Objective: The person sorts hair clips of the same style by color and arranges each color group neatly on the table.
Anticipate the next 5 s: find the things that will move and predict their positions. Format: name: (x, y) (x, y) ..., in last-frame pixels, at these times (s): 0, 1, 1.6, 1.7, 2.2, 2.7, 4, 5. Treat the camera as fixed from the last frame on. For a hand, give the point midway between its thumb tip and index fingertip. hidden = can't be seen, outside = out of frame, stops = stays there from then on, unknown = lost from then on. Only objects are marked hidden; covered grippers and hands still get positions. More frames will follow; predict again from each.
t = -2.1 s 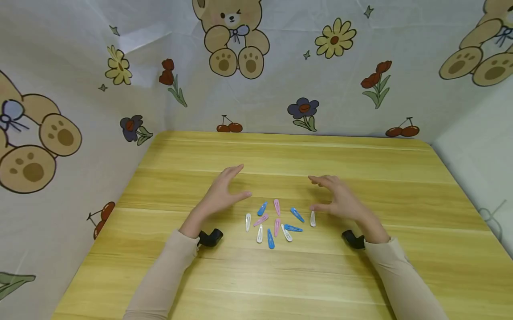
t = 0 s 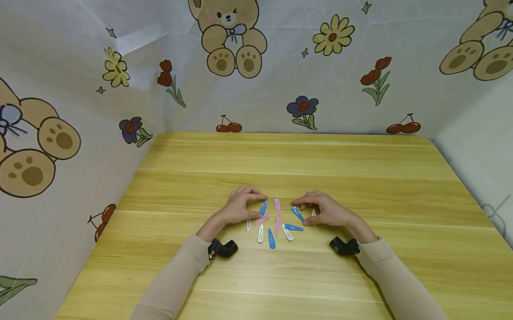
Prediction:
blue hair clip: (264, 207) (258, 196) (259, 162) (261, 161) (265, 162) stops
blue hair clip: (297, 213) (300, 206) (285, 160) (284, 158) (277, 160) (272, 164) stops
left hand: (269, 208) (263, 197) (263, 161) (265, 159) (269, 161) (268, 164) stops
right hand: (301, 214) (303, 208) (289, 162) (287, 159) (279, 161) (275, 166) (279, 164) (302, 223)

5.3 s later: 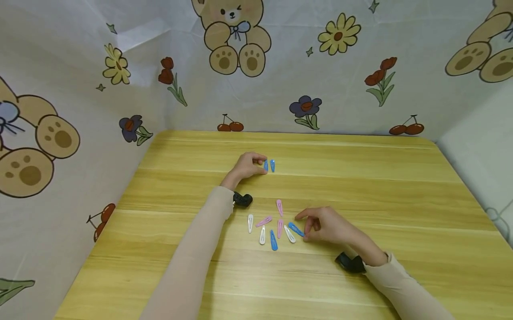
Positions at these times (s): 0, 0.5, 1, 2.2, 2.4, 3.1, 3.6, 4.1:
blue hair clip: (296, 229) (296, 230) (296, 230) (295, 166) (289, 155) (280, 163) stops
right hand: (303, 231) (300, 233) (297, 232) (297, 168) (292, 157) (282, 165) stops

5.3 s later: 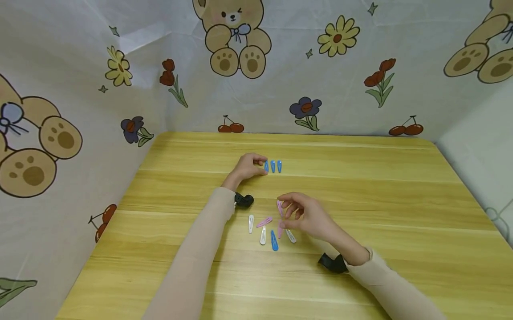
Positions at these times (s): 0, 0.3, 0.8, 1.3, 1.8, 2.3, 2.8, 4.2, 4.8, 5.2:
blue hair clip: (274, 241) (274, 241) (274, 241) (274, 242) (274, 240) (285, 213) (291, 166) (285, 168) stops
right hand: (283, 213) (279, 230) (276, 241) (275, 243) (275, 243) (286, 214) (293, 166) (287, 168) (288, 166) (299, 173)

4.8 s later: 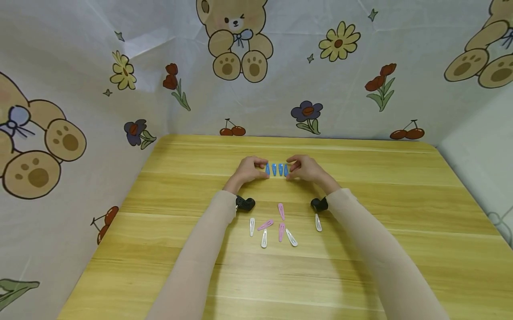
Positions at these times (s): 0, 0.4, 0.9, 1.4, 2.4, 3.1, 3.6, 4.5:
white hair clip: (252, 226) (252, 226) (252, 226) (252, 226) (252, 226) (252, 225) (253, 226) (257, 186)
white hair clip: (318, 224) (318, 224) (318, 224) (318, 224) (319, 223) (319, 223) (318, 223) (307, 197)
left hand: (272, 169) (269, 165) (260, 187) (258, 220) (258, 230) (257, 229) (258, 229) (262, 190)
right hand: (290, 169) (300, 176) (322, 202) (329, 217) (322, 225) (321, 225) (320, 224) (309, 198)

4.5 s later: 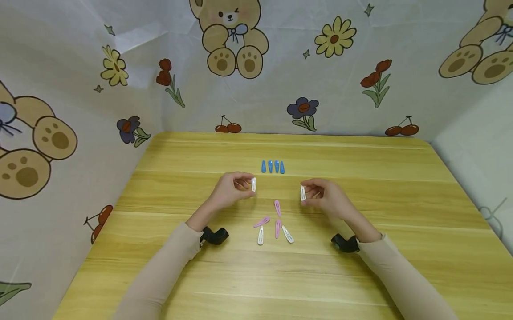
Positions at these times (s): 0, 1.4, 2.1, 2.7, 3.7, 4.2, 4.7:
white hair clip: (253, 184) (263, 180) stops
white hair clip: (303, 194) (271, 181) stops
left hand: (258, 187) (268, 181) stops
right hand: (305, 195) (273, 183) (273, 182) (292, 204) (291, 234) stops

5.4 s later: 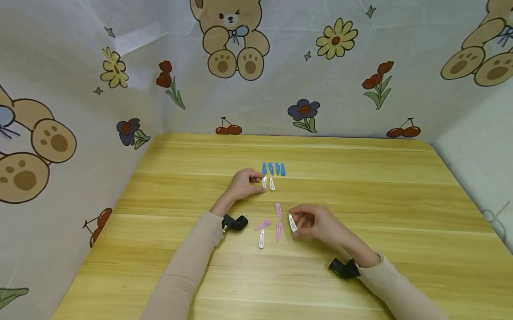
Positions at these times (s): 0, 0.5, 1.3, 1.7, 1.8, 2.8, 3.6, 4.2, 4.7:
white hair clip: (293, 224) (288, 184) (280, 180) stops
right hand: (294, 225) (290, 184) (282, 181) (281, 183) (281, 182) (281, 183) (287, 188) (271, 234) (264, 240)

